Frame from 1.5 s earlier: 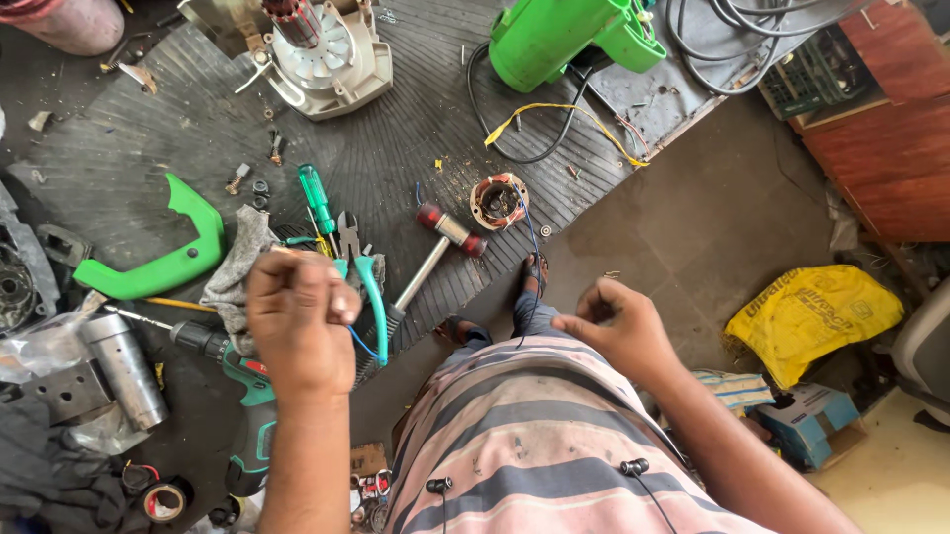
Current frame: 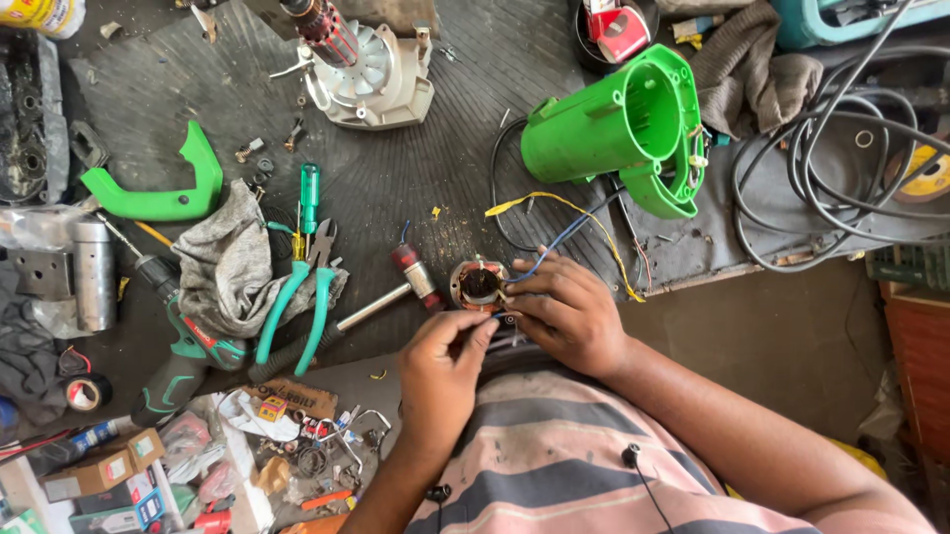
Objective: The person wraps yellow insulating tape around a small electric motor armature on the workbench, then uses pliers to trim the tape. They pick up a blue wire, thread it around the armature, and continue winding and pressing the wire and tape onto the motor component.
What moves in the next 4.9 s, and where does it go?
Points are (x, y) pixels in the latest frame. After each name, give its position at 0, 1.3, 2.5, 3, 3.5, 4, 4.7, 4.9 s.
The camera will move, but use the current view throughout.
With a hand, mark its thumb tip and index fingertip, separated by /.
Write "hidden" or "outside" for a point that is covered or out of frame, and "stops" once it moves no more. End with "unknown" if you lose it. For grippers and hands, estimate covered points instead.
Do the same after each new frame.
left hand: (486, 323)/(480, 313) (500, 326)/(493, 314) (489, 331)/(500, 330) stops
right hand: (513, 314)/(512, 302) (511, 327)/(517, 321) (509, 326)/(514, 326) (539, 336)/(546, 324) (506, 334)/(515, 325) (507, 335)/(514, 320) (513, 337)/(522, 315) (509, 332)/(513, 320)

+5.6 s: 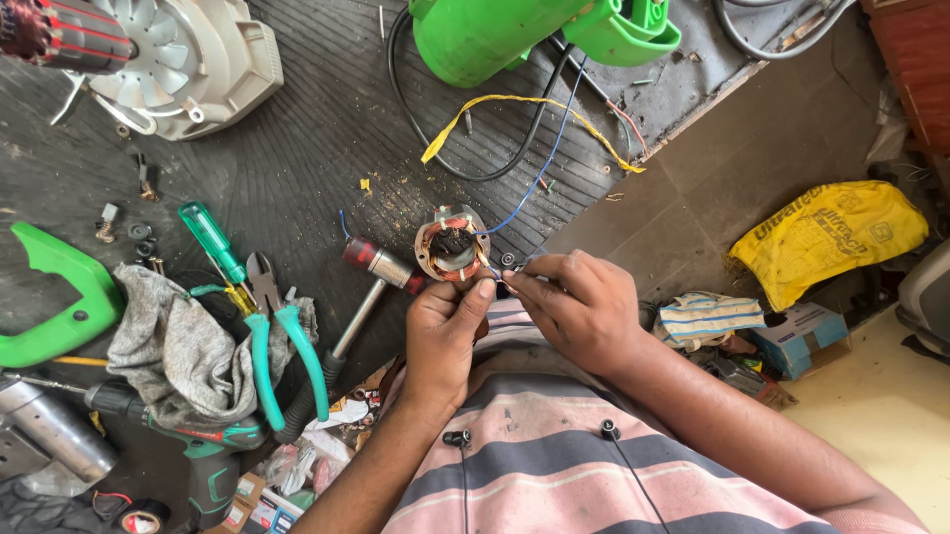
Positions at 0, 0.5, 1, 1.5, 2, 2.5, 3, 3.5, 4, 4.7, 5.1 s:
right hand: (516, 293)/(506, 275) (517, 297)/(512, 285) (515, 294)/(515, 281) (541, 279)/(534, 253) (516, 293)/(517, 289) (520, 299)/(516, 285) (512, 310)/(520, 293) (533, 282)/(515, 292) (508, 295)/(506, 307) (520, 295)/(514, 289) (508, 298)/(516, 283)

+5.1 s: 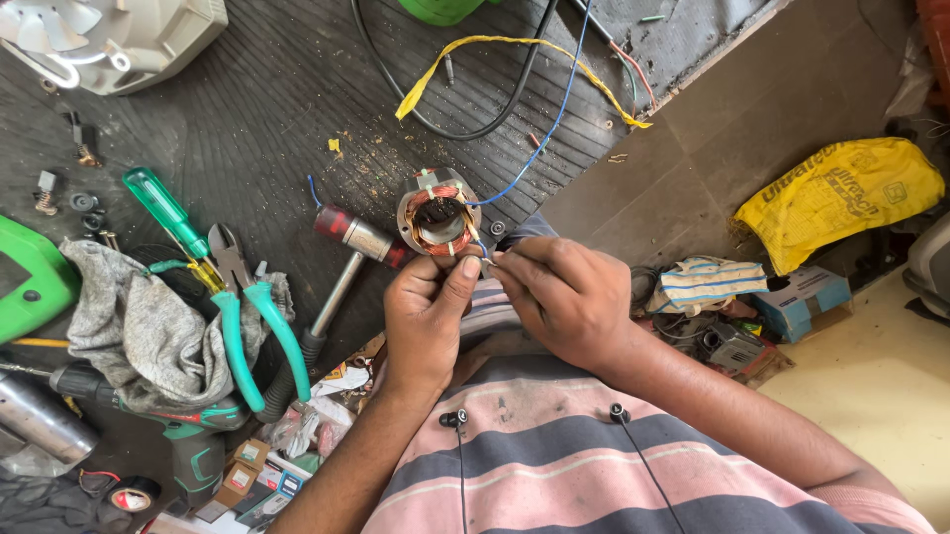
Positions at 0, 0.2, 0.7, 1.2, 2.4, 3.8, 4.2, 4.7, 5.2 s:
green plastic motor housing: (442, 10) (442, 10) (442, 10) (442, 10) (442, 10) (442, 10) outside outside outside
left hand: (470, 266)/(478, 257) (472, 266)/(480, 261) (473, 266)/(480, 256) (472, 269)/(478, 258) (476, 268)/(480, 255) (466, 170)/(402, 74) (569, 53)/outside (543, 92)/outside (427, 267)/(346, 172)
right hand: (496, 273)/(504, 256) (498, 292)/(492, 274) (502, 278)/(498, 262) (497, 297)/(500, 255) (495, 270)/(499, 259) (657, 2)/outside (630, 72)/(631, 18) (614, 62)/(614, 14) (622, 43)/outside

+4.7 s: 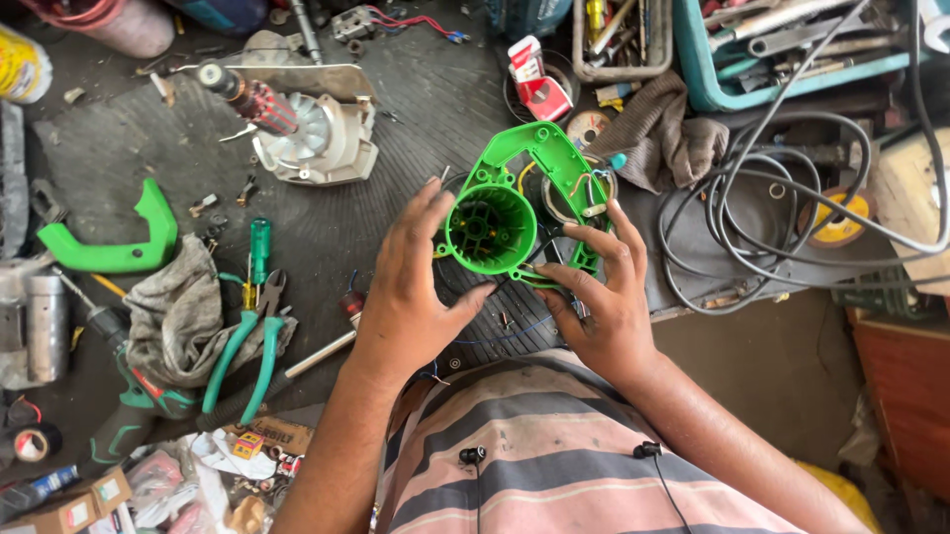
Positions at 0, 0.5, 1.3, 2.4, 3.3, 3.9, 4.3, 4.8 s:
motor stator with copper windings: (418, 331) (418, 331) (308, 405) (388, 429) (447, 373) (443, 358) stops
green plastic motor housing: (512, 215) (517, 195) stops
blue wire: (435, 368) (435, 368) (29, 475) hidden hidden hidden hidden hidden
left hand: (493, 288)/(447, 192) (393, 350)/(382, 278) (195, 489)/(291, 361) (311, 441)/(410, 405) (385, 391)/(457, 365) (381, 369)/(449, 345) (376, 380)/(451, 354) (373, 377)/(454, 358)
right hand: (542, 292)/(542, 271) (545, 286)/(553, 246) (472, 441)/(496, 396) (348, 518)/(349, 434) (430, 445)/(427, 350) (425, 413)/(421, 319) (426, 426)/(419, 328) (428, 433)/(421, 332)

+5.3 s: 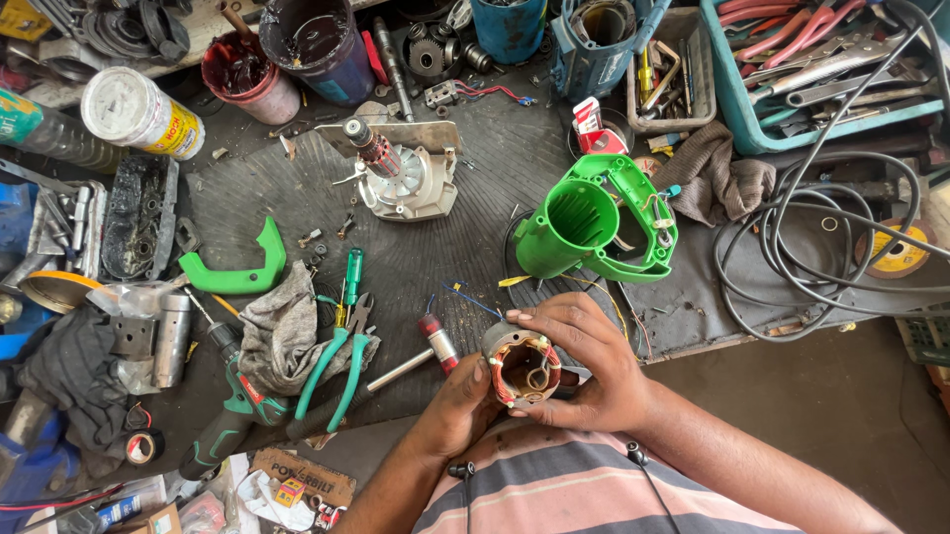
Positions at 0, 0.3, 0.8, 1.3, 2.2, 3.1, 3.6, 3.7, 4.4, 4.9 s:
motor stator with copper windings: (522, 365) (520, 365) (521, 364) (511, 360) (502, 346) (495, 348) (499, 350) (500, 351) (497, 351) (484, 351)
blue wire: hidden hidden hidden hidden (481, 408) (483, 389) (477, 377) (476, 375) (468, 358) (453, 405)
left hand: (473, 367)/(537, 357) (473, 366)/(537, 357) (474, 367)/(538, 357) (518, 405)/(503, 332) (501, 370)/(493, 312) (499, 385)/(488, 357) (496, 369)/(492, 358) (492, 365)/(487, 356) (483, 361)/(479, 338) (467, 361)/(472, 348)
right hand: (522, 411)/(522, 318) (521, 410)/(520, 316) (524, 409)/(521, 316) (557, 451)/(566, 332) (570, 367)/(565, 344) (516, 387)/(515, 365) (529, 366)/(513, 351) (521, 362)/(511, 348) (507, 364)/(507, 345) (491, 361)/(482, 342)

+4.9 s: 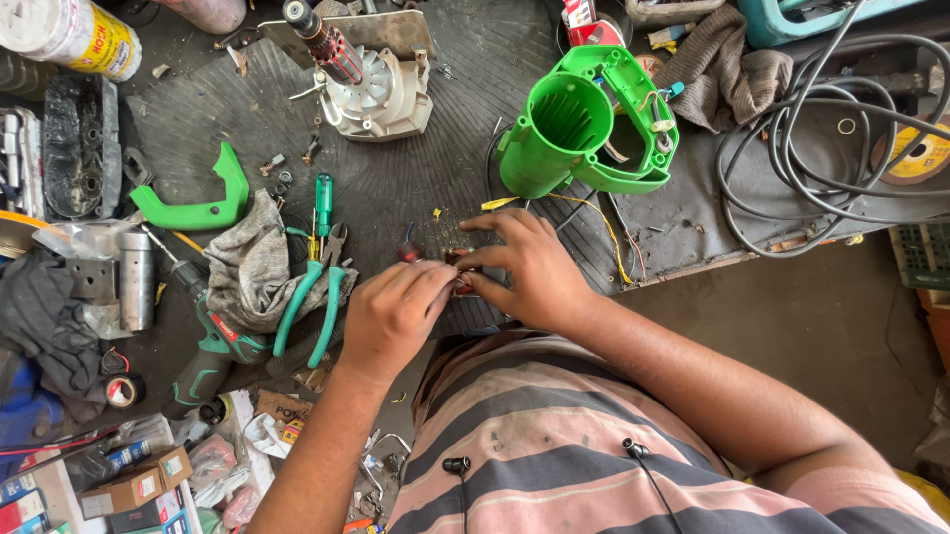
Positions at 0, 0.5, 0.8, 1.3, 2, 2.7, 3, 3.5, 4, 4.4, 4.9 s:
motor stator with copper windings: (463, 273) (453, 270) (456, 272) (460, 268) (463, 273) (464, 276) (475, 273) (490, 263) stops
blue wire: (432, 331) (420, 380) (430, 349) (416, 354) hidden hidden hidden hidden hidden hidden (348, 297)
left hand: (445, 284)/(449, 269) (453, 278)/(443, 282) (453, 266)/(445, 284) (464, 293)/(454, 287) (451, 286)/(453, 277) (437, 278)/(436, 274) (421, 281)/(424, 278) (429, 301)/(431, 297) (409, 303)/(410, 301) (385, 304)/(398, 292) (290, 272)/(280, 242)
right hand: (472, 283)/(461, 263) (461, 290)/(456, 268) (470, 289)/(466, 268) (476, 289)/(472, 272) (482, 286)/(475, 268) (480, 317)/(479, 229) (486, 287)/(464, 251) (481, 332)/(476, 306) (501, 320)/(492, 297) (486, 259)/(464, 219) (600, 283)/(630, 300)

